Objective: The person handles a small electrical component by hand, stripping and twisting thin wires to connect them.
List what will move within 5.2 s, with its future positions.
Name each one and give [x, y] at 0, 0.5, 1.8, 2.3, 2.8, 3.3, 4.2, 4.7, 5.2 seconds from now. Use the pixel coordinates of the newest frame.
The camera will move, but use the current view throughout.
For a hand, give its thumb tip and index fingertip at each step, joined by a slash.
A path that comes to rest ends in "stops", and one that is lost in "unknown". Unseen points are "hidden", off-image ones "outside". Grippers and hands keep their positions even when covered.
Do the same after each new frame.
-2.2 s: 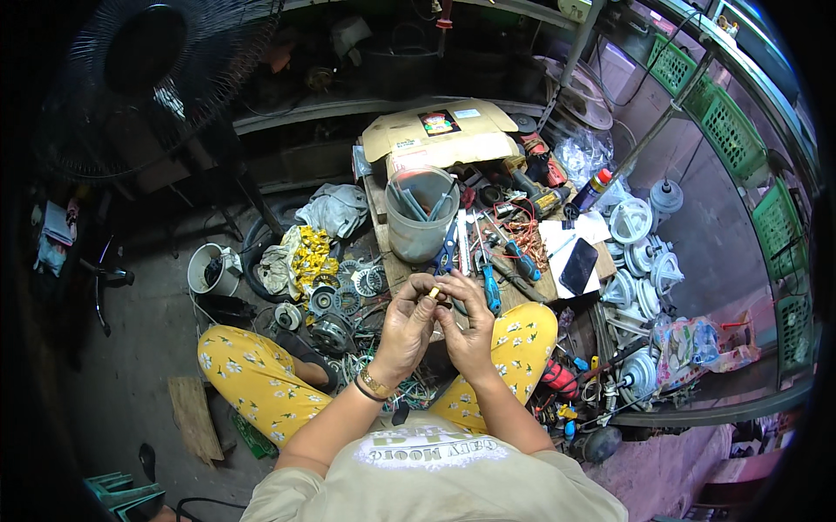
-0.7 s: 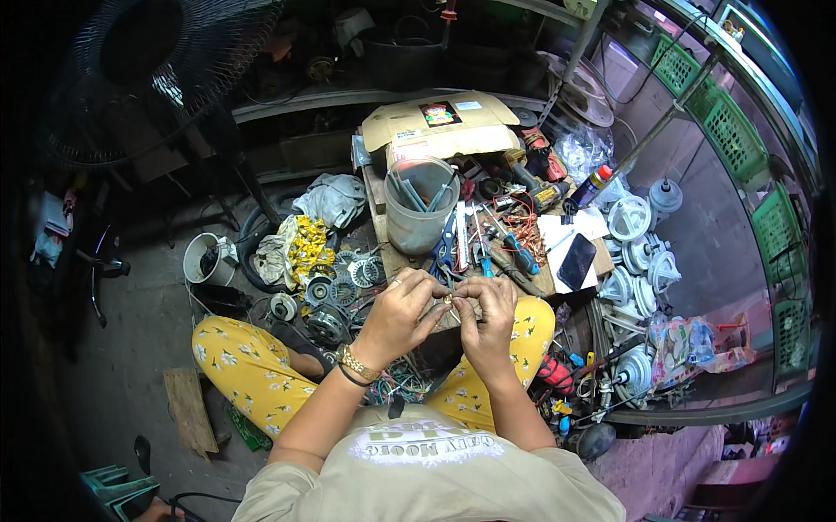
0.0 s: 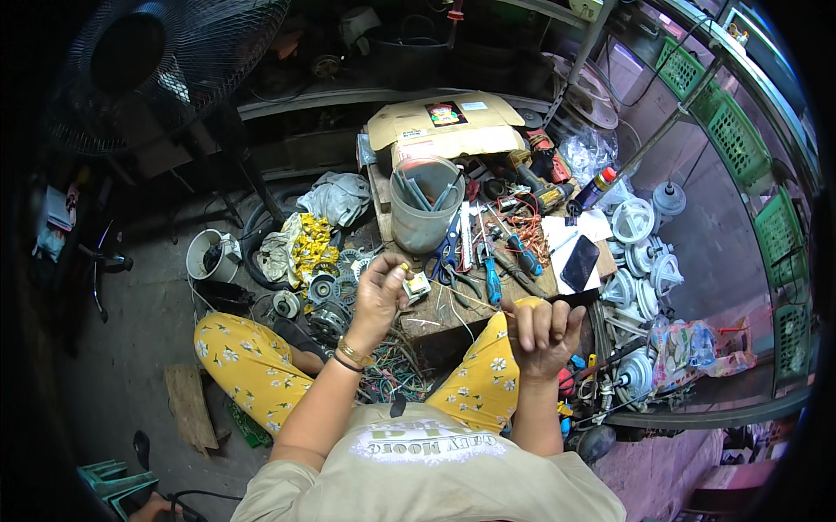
small yellow ring coil with copper wire: [406, 270] [412, 268] [436, 284] [444, 286] [450, 301] [452, 308] [453, 315] [448, 313] [413, 285]
left hand: [408, 272]/[413, 270] [401, 268]/[415, 268] [436, 289]/[439, 282] [443, 296]/[436, 284] [450, 307]/[442, 294] [457, 315]/[446, 301] [456, 320]/[449, 310] [452, 318]/[448, 305] [408, 288]/[419, 277]
right hand: [579, 309]/[552, 341] [558, 293]/[546, 295] [469, 296]/[463, 292] [484, 291]/[495, 276] [450, 304]/[447, 295] [453, 307]/[453, 303] [452, 318]/[457, 313] [452, 328]/[453, 322] [488, 277]/[491, 273]

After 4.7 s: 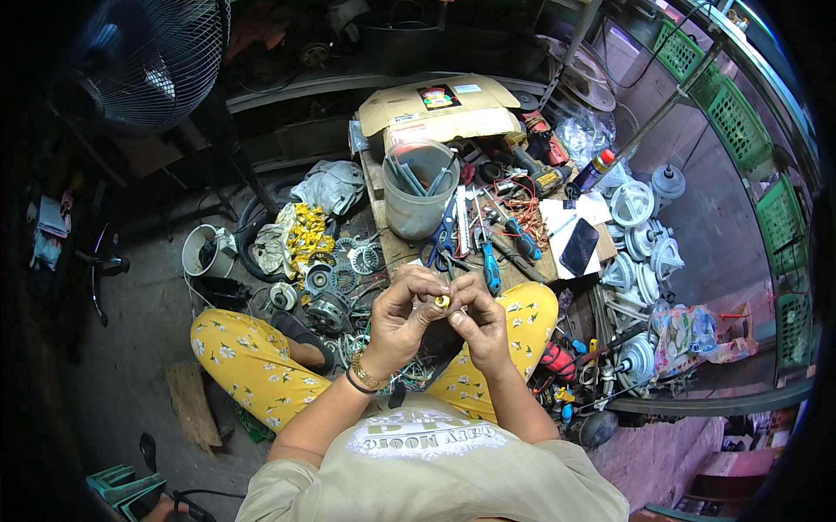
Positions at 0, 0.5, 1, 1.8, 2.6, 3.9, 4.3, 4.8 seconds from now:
small yellow ring coil with copper wire: [443, 301] [406, 274] [422, 283] [431, 284] [430, 287] [425, 281] [431, 283] [441, 290]
pliers with dark green handles: [456, 264] [456, 264] [461, 262] [475, 274] [476, 276] [455, 271] hidden hidden
left hand: [447, 308]/[442, 293] [401, 278]/[412, 265] [416, 286]/[424, 273] [431, 286]/[432, 278] [435, 291]/[431, 298] [431, 289]/[440, 278] [438, 293]/[444, 271] [442, 302]/[436, 278]
right hand: [447, 317]/[449, 310] [484, 263]/[487, 258] [464, 268]/[472, 258] [487, 282]/[482, 268] [500, 288]/[490, 274] [453, 281]/[457, 262] [467, 277]/[434, 275] [449, 287]/[439, 291]

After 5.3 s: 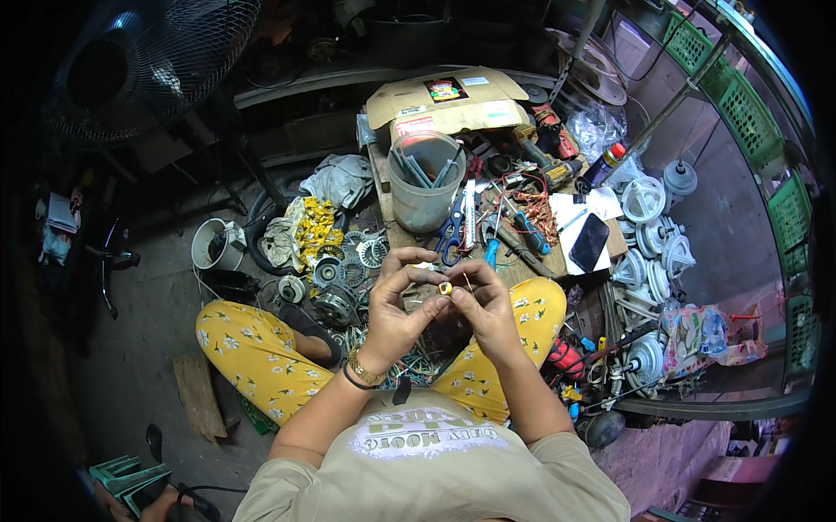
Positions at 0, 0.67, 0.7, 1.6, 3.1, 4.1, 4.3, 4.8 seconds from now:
small yellow ring coil with copper wire: [445, 288] [444, 289] [446, 290] [462, 297] [458, 303] [437, 293] [422, 282] [413, 292]
left hand: [449, 301]/[441, 283] [441, 300]/[433, 281] [444, 302]/[436, 283] [459, 307]/[455, 297] [445, 307]/[447, 293] [442, 302]/[446, 286] [430, 291]/[428, 280] [424, 307]/[402, 292]
right hand: [458, 288]/[453, 274] [462, 298]/[447, 283] [463, 298]/[449, 285] [460, 300]/[464, 290] [460, 305]/[464, 294] [443, 293]/[439, 295] [470, 255]/[469, 258] [457, 283]/[460, 261]

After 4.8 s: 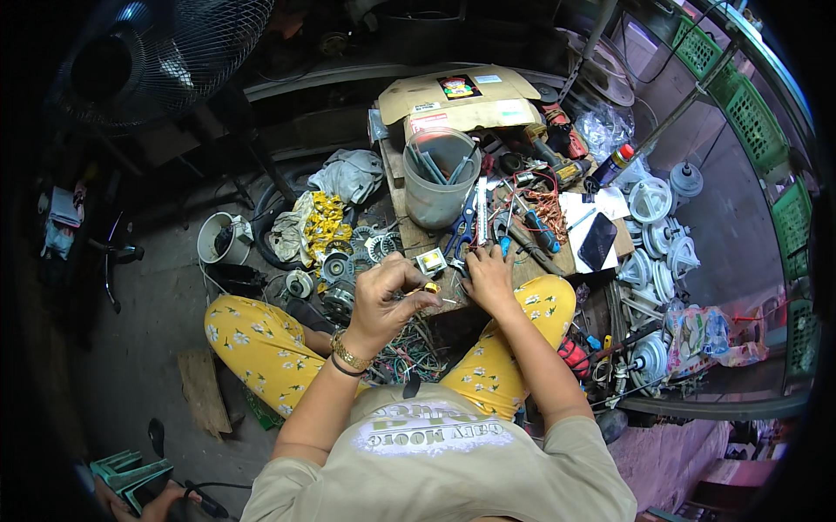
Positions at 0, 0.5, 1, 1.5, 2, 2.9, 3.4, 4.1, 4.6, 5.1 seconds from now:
small yellow ring coil with copper wire: [431, 287] [426, 287] [417, 285] [424, 283] [432, 267] [425, 275] [433, 274] [431, 285] [430, 292] [425, 291]
pliers with dark green handles: [461, 268] [504, 272] [474, 260] [469, 266] stops
left hand: [443, 302]/[421, 287] [439, 305]/[415, 284] [428, 296]/[399, 291] [435, 296]/[408, 287] [440, 276]/[433, 278] [430, 283]/[424, 274] [417, 286]/[420, 288] [416, 301]/[421, 306] [431, 299]/[421, 289] [423, 294]/[422, 291]
right hand: [468, 279]/[471, 257] [511, 278]/[509, 270] [487, 283]/[485, 262] [483, 284]/[484, 268] [494, 278]/[490, 267] [438, 276]/[439, 263] [458, 257]/[456, 256] [449, 290]/[443, 276] [441, 285]/[441, 288] [441, 298]/[446, 297]

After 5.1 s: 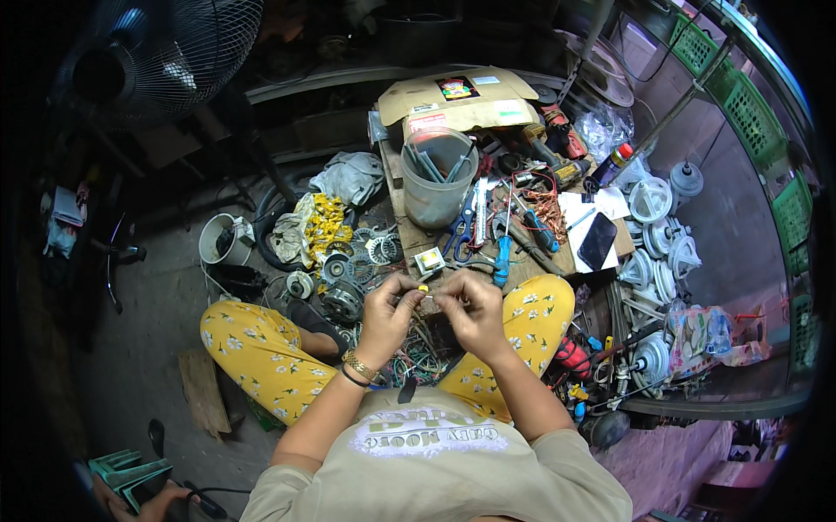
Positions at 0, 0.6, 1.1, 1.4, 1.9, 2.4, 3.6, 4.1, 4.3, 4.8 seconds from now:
small yellow ring coil with copper wire: [423, 288] [412, 289] [423, 293] [421, 279] [426, 285] [437, 300] hidden hidden hidden hidden
left hand: [422, 292]/[421, 289] [415, 292]/[414, 297] [421, 294]/[419, 299] [422, 287]/[419, 293] [428, 292]/[424, 297] [437, 302]/[434, 306] [418, 327]/[420, 319] [339, 269]/[360, 236] [398, 291]/[400, 243] [405, 290]/[422, 254]
right hand: [439, 295]/[444, 294] [446, 297]/[451, 295] [467, 269]/[468, 271] [459, 309]/[466, 310] [496, 304]/[493, 311] [516, 285]/[510, 292] [560, 274]/[551, 282] [472, 336]/[471, 340] [503, 336]/[496, 344] [456, 340]/[446, 340]

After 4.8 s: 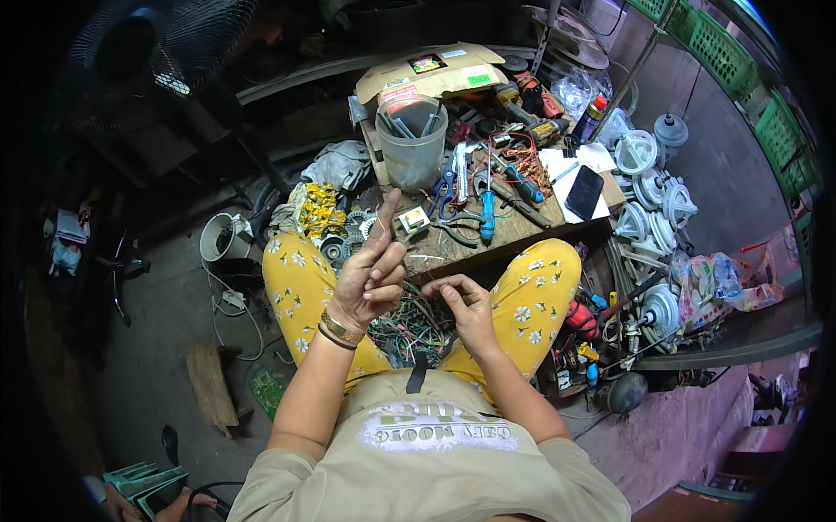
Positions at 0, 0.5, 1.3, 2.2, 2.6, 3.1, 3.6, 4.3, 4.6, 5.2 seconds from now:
left hand: [382, 231]/[396, 199] [332, 205]/[346, 209] [414, 283]/[420, 273] [377, 228]/[381, 222] [389, 248]/[400, 243] [384, 258]/[385, 260] [389, 254]/[387, 254] [394, 259]/[388, 255] [388, 259]/[384, 262] [386, 250]/[386, 251]
right hand: [442, 287]/[433, 289] [413, 337]/[412, 331] [444, 280]/[443, 284] [394, 271]/[402, 251] [403, 237]/[402, 241] [423, 244]/[424, 234] [413, 258]/[411, 249] [399, 240]/[397, 240] [405, 255]/[392, 237] [414, 253]/[413, 247]

